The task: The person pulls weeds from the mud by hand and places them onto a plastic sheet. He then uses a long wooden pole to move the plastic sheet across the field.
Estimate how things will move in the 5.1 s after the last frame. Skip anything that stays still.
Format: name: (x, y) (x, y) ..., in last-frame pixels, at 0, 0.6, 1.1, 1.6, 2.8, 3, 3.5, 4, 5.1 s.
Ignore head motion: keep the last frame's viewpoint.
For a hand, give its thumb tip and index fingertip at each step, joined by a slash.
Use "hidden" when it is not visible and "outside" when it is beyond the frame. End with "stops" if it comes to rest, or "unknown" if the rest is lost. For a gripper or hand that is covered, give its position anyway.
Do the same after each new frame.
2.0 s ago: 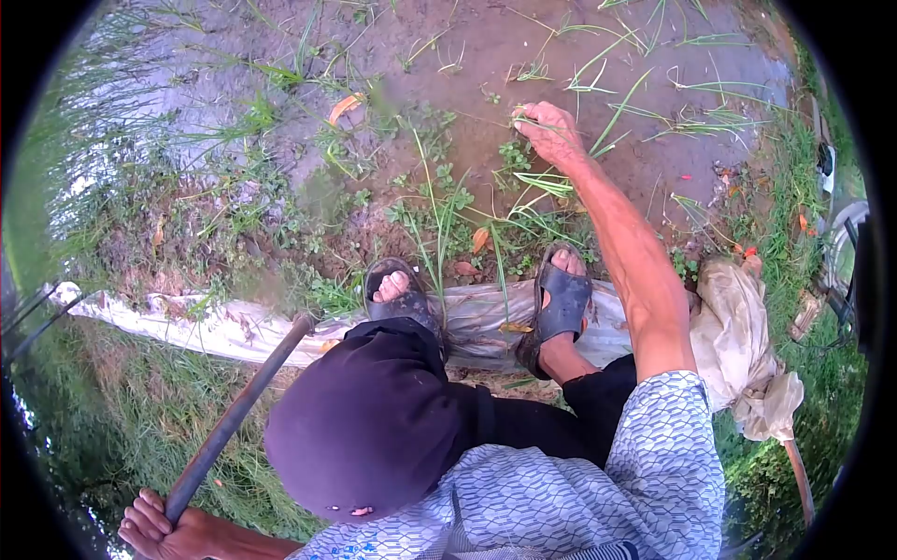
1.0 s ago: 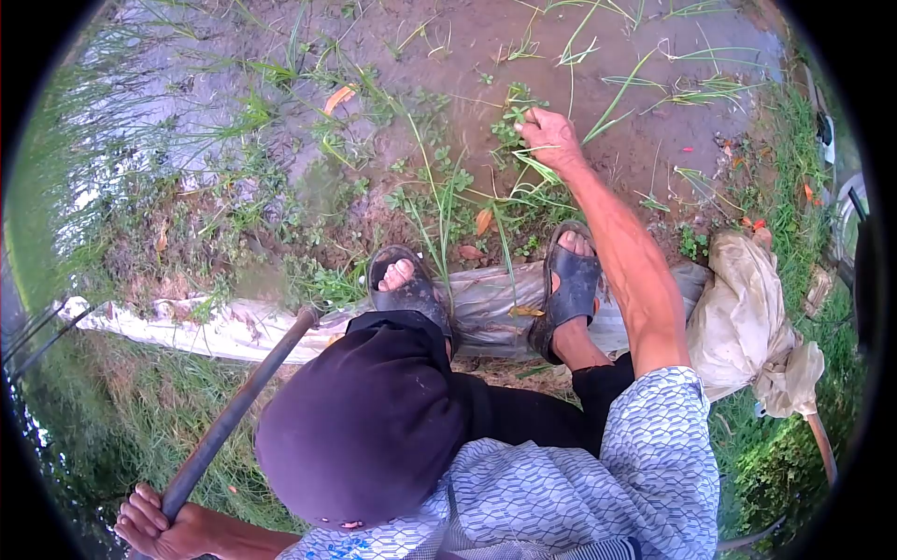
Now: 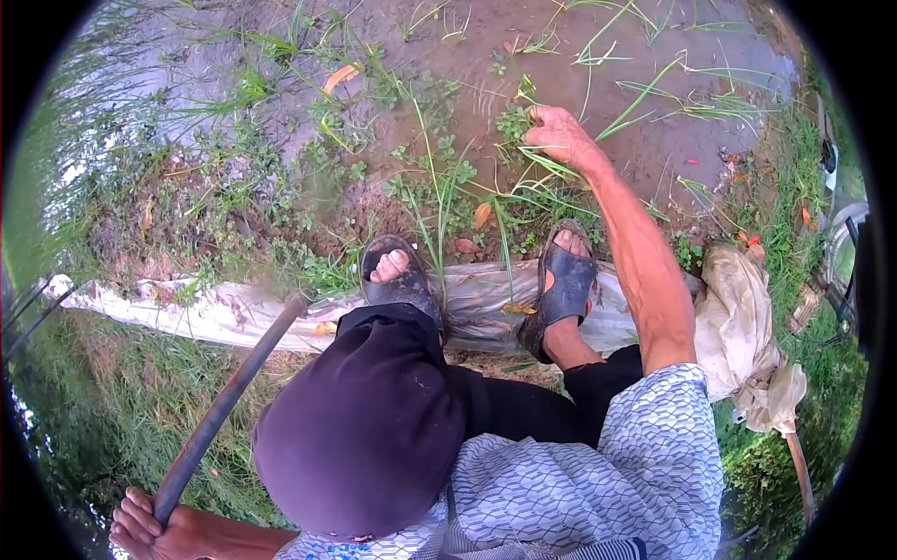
handful of leafy weeds: (530, 123) (507, 141) (488, 121) (530, 89) (441, 96) (458, 102) (450, 131) (421, 101) (440, 165)
left hand: (115, 524)/(142, 541) (116, 523)/(141, 538) (118, 517)/(142, 532) (118, 523)/(141, 539) (118, 490)/(145, 510) (119, 489)/(140, 506) (117, 499)/(133, 515) (117, 490)/(138, 511) (113, 506)/(138, 527)
right hand: (530, 137)/(533, 134) (521, 148)/(520, 141) (498, 130)/(499, 120) (538, 88)/(525, 68) (451, 95)/(438, 91) (473, 104)/(458, 98) (469, 122)/(453, 120) (442, 98)/(417, 87) (460, 165)/(442, 160)

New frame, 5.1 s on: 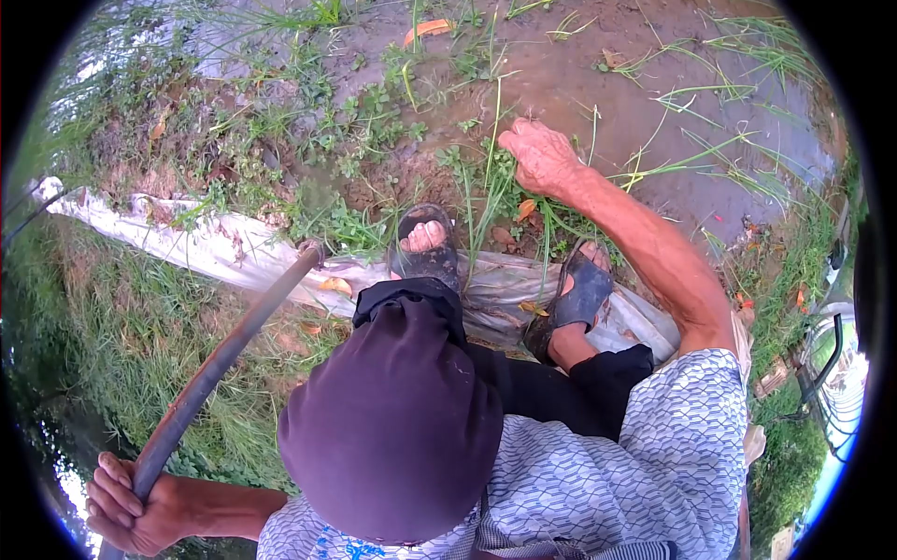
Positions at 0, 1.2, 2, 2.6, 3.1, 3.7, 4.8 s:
handful of leafy weeds: (505, 151) (543, 165) (538, 171) (490, 215) (532, 216) (551, 222) (574, 229)
left hand: (89, 482)/(117, 506) (89, 494)/(115, 509) (94, 454)/(108, 467) (96, 454)/(107, 462) (92, 494)/(113, 503) (92, 505)/(117, 521) (89, 506)/(120, 522)
right hand: (525, 158)/(508, 147) (536, 183)/(556, 172) (532, 192)/(532, 170) (522, 241)/(516, 230) (555, 236)/(553, 219) (552, 233)/(563, 222) (581, 243)/(583, 242)

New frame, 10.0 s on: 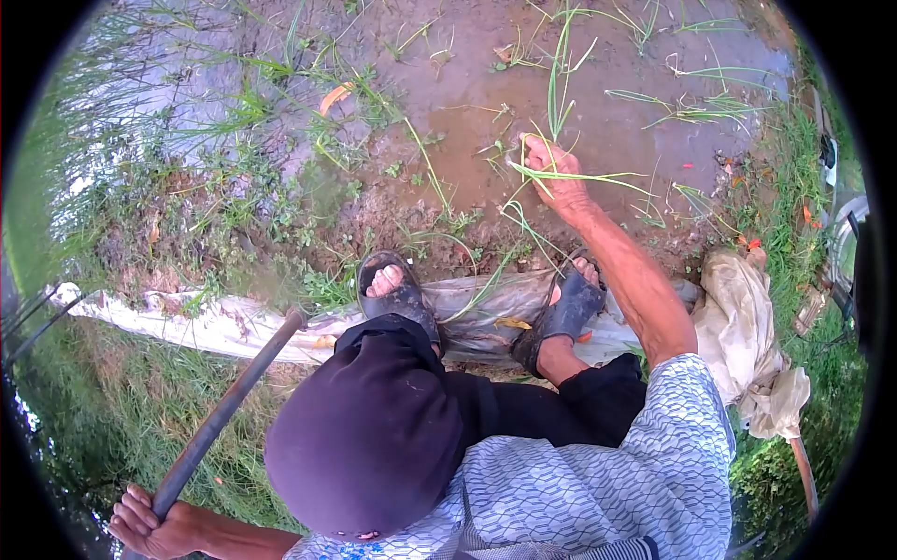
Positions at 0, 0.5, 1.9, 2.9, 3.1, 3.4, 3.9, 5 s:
long wooden pole: (219, 417) (217, 417) (208, 428) (205, 431) (205, 434) (199, 432) (199, 434) (207, 419)
handful of grassy weeds: hidden (530, 145) (430, 161) (391, 173) (391, 172) (355, 166) (376, 113) (338, 130)
long bent green seedling: (426, 161) (426, 161) (426, 161) (389, 156) (387, 162) (356, 142) (355, 120) (332, 123)
left hand: (110, 518)/(140, 537) (110, 516)/(141, 537) (110, 517)/(139, 535) (112, 521)/(138, 535) (112, 519)/(144, 541) (111, 519)/(129, 525) (112, 516)/(142, 536) (116, 494)/(132, 507)
right hand: (530, 159)/(523, 143) (529, 134)/(525, 129) (439, 163)/(433, 157) (397, 179)/(387, 165) (392, 176)/(388, 167) (360, 163)/(355, 153) (377, 132)/(382, 101) (347, 132)/(345, 124)

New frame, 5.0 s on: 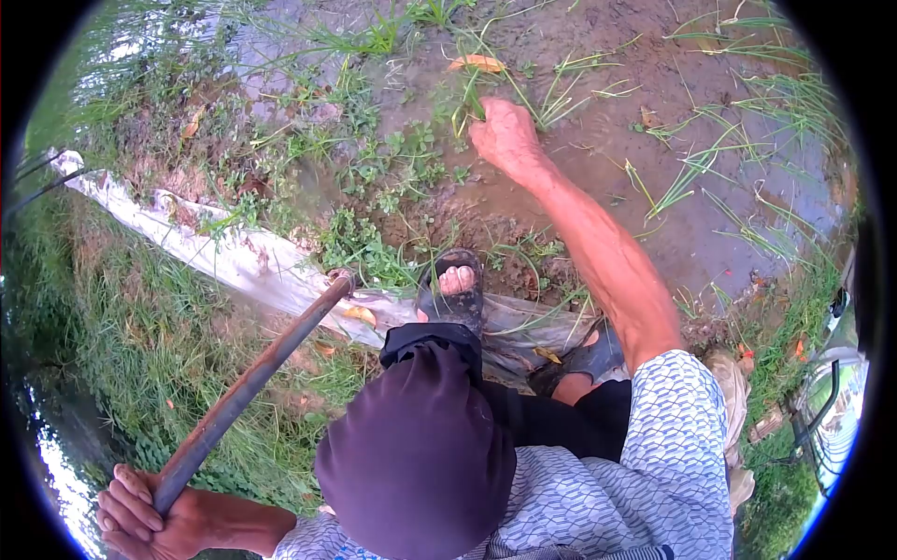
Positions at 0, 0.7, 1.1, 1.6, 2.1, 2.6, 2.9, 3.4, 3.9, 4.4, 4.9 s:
long wooden pole: (238, 396) (241, 393) (241, 395) (241, 393) (242, 393) (242, 392) (242, 392) (243, 389) (244, 386) (252, 384) (250, 391)
handful of grassy weeds: (474, 111) (520, 102) (502, 203) (544, 164) (525, 161) (542, 116) (521, 123) (515, 109) (504, 70) (621, 124) (618, 125)
long bent green seedling: (467, 98) (488, 104) (477, 158) (477, 130) stops
left hand: (107, 487)/(128, 502) (106, 514)/(111, 505) (104, 507)/(131, 524) (106, 513)/(138, 534) (106, 505)/(135, 523) (114, 470)/(113, 486) (115, 470)/(113, 487) (112, 497)/(118, 504) (105, 509)/(139, 530) (105, 526)/(133, 542) (102, 529)/(134, 543)
right hand: (484, 118)/(482, 108) (536, 108)/(537, 102) (531, 201)/(522, 193) (557, 189)/(551, 157) (540, 174)/(539, 165) (540, 116)/(535, 98) (525, 120)/(527, 110) (529, 113)/(519, 97) (517, 72)/(517, 57) (612, 135)/(617, 127) (614, 136)/(622, 125)

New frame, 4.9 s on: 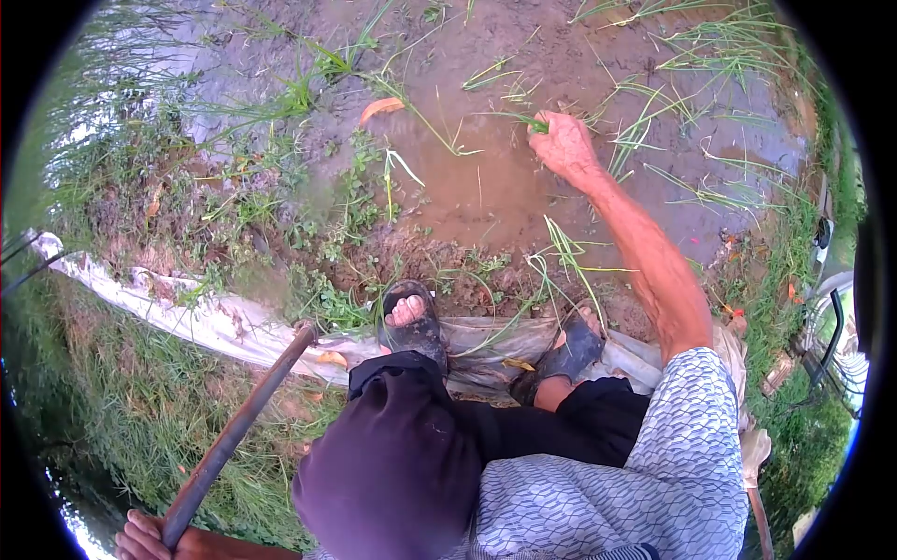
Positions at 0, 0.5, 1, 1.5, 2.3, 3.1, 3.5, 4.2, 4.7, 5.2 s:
long wooden pole: (230, 438) (231, 434) (229, 434) (224, 432) (217, 433) (212, 427) (199, 428) (201, 430) (193, 471) (214, 466)
handful of grassy weeds: (535, 125) (491, 143) (506, 83) (440, 57) (397, 27) outside outside outside outside hidden
right hand: (533, 137)/(540, 124) (505, 144)/(505, 129) (521, 73)/(512, 64) (451, 60)/(438, 50) (402, 29)/(401, 15) outside outside outside outside (214, 187)/(218, 179)

